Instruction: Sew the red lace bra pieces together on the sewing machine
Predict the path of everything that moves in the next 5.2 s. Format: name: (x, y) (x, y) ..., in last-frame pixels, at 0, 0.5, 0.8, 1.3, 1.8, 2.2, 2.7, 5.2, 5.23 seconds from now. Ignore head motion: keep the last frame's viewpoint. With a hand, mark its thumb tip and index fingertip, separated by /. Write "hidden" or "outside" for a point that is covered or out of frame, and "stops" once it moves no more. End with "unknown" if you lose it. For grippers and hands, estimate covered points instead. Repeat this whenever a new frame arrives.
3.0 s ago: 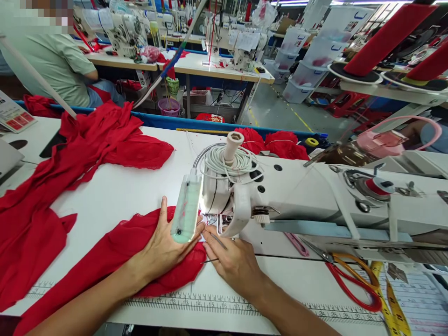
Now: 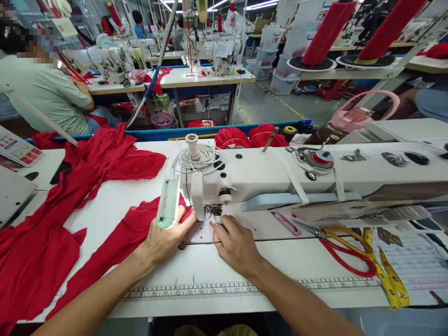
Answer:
red lace bra piece: (133, 233) (132, 230) (133, 230) (133, 230) (135, 236) (137, 236) (136, 235) (124, 232) (121, 234)
thin metal awl: hidden hidden hidden hidden (199, 244) (209, 242) (211, 248) hidden hidden
left hand: (185, 218)/(196, 212) (193, 211)/(185, 220) (194, 209)/(189, 219) (196, 213)/(194, 220) (199, 224)/(201, 232) (202, 239)/(203, 226) (197, 235)/(199, 221) (176, 243)/(187, 237) (177, 246)/(185, 239)
right hand: (221, 227)/(212, 227) (219, 233)/(213, 235) (213, 232)/(202, 224) (213, 233)/(197, 221) (213, 239)/(205, 238) (215, 233)/(204, 232) (217, 237)/(206, 235) (215, 226)/(207, 225) (215, 226)/(207, 225)

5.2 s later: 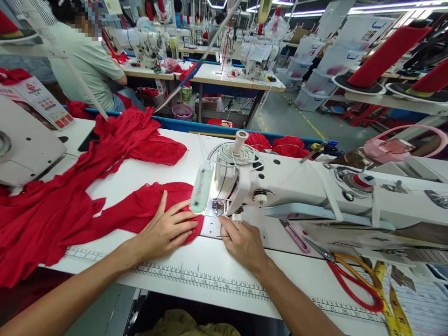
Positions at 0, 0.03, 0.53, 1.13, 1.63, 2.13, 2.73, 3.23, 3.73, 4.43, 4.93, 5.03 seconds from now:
red lace bra piece: (143, 207) (141, 208) (154, 274) (215, 269) (216, 245) (213, 248) (208, 246) stops
left hand: (189, 229)/(199, 226) (189, 232)/(197, 228) outside (104, 272)/(130, 266) (202, 263)/(216, 250) (202, 258)/(207, 230) (201, 253)/(206, 224) (201, 256)/(205, 222) (201, 254)/(205, 221) (201, 254)/(204, 220) (202, 256)/(205, 222) (200, 256)/(206, 225)
right hand: (228, 222)/(219, 220) (228, 222)/(219, 219) outside/(171, 335) (313, 301)/(288, 279) (234, 265)/(224, 251) (228, 264)/(229, 237) (217, 256)/(219, 228) (217, 259)/(221, 226) (217, 262)/(220, 224) (216, 262)/(220, 226) stops

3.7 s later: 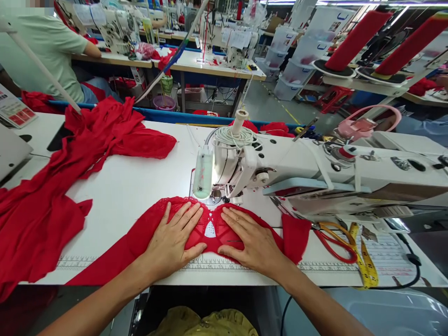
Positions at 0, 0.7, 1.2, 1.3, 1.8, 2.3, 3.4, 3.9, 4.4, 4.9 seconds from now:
left hand: (204, 242)/(204, 210) (204, 242)/(204, 210) (205, 244)/(205, 211) (203, 244)/(206, 214) (205, 258)/(213, 248) (195, 249)/(205, 242) (200, 243)/(201, 218) (197, 240)/(196, 209) stops
right hand: (220, 247)/(219, 211) (219, 247)/(219, 213) (219, 247)/(218, 215) (219, 247)/(217, 215) (221, 225)/(215, 208) (208, 215)/(213, 220) (212, 243)/(208, 227) (219, 236)/(215, 217) (218, 242)/(218, 214) (220, 239)/(218, 215)

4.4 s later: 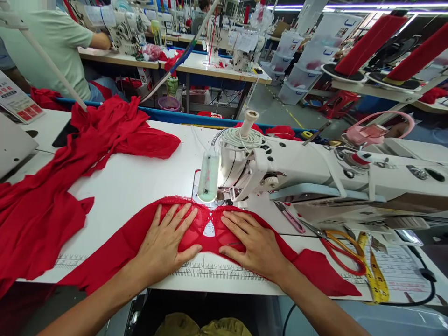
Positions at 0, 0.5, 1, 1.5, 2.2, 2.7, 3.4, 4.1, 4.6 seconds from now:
thin metal awl: hidden hidden (216, 257) (212, 254) hidden hidden (217, 242) (234, 260) (254, 280)
left hand: (198, 244)/(197, 210) (198, 244)/(197, 211) (191, 253)/(204, 247) (191, 253)/(203, 244) (198, 238)/(203, 214) (199, 237)/(203, 213) (197, 235)/(205, 215) (200, 239)/(203, 213) (186, 254)/(197, 234)
right hand: (220, 246)/(221, 217) (222, 244)/(220, 218) (218, 240)/(204, 234) (219, 243)/(202, 232) (214, 234)/(213, 211) (213, 237)/(215, 211) (214, 237)/(207, 215) (214, 238)/(214, 210) (241, 256)/(231, 234)

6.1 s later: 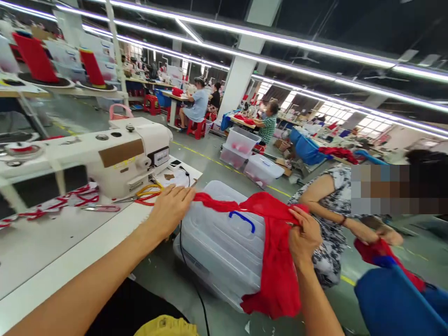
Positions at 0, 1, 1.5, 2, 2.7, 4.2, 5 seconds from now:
red lace bra piece: (249, 207) (239, 219) (235, 218) hidden hidden hidden hidden
right hand: (291, 224)/(282, 210) (222, 227)/(219, 221) (223, 226)/(221, 229) unknown

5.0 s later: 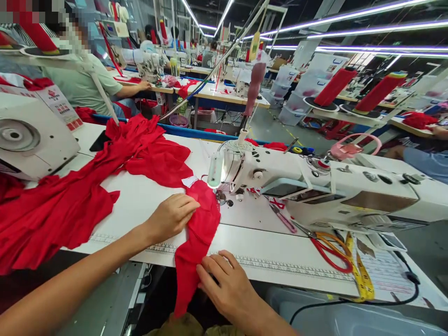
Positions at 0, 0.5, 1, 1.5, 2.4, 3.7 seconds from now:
red lace bra piece: (199, 224) (189, 207) (201, 214) (203, 218) (203, 225) (203, 226)
left hand: (191, 211)/(198, 208) (203, 226)/(207, 214) (218, 213)/(213, 195) (205, 212)/(211, 212) stops
right hand: (203, 276)/(197, 268) (201, 269)/(197, 258) (208, 237)/(207, 229) (206, 244)/(210, 235) (223, 210)/(217, 204) (217, 214)/(215, 203)

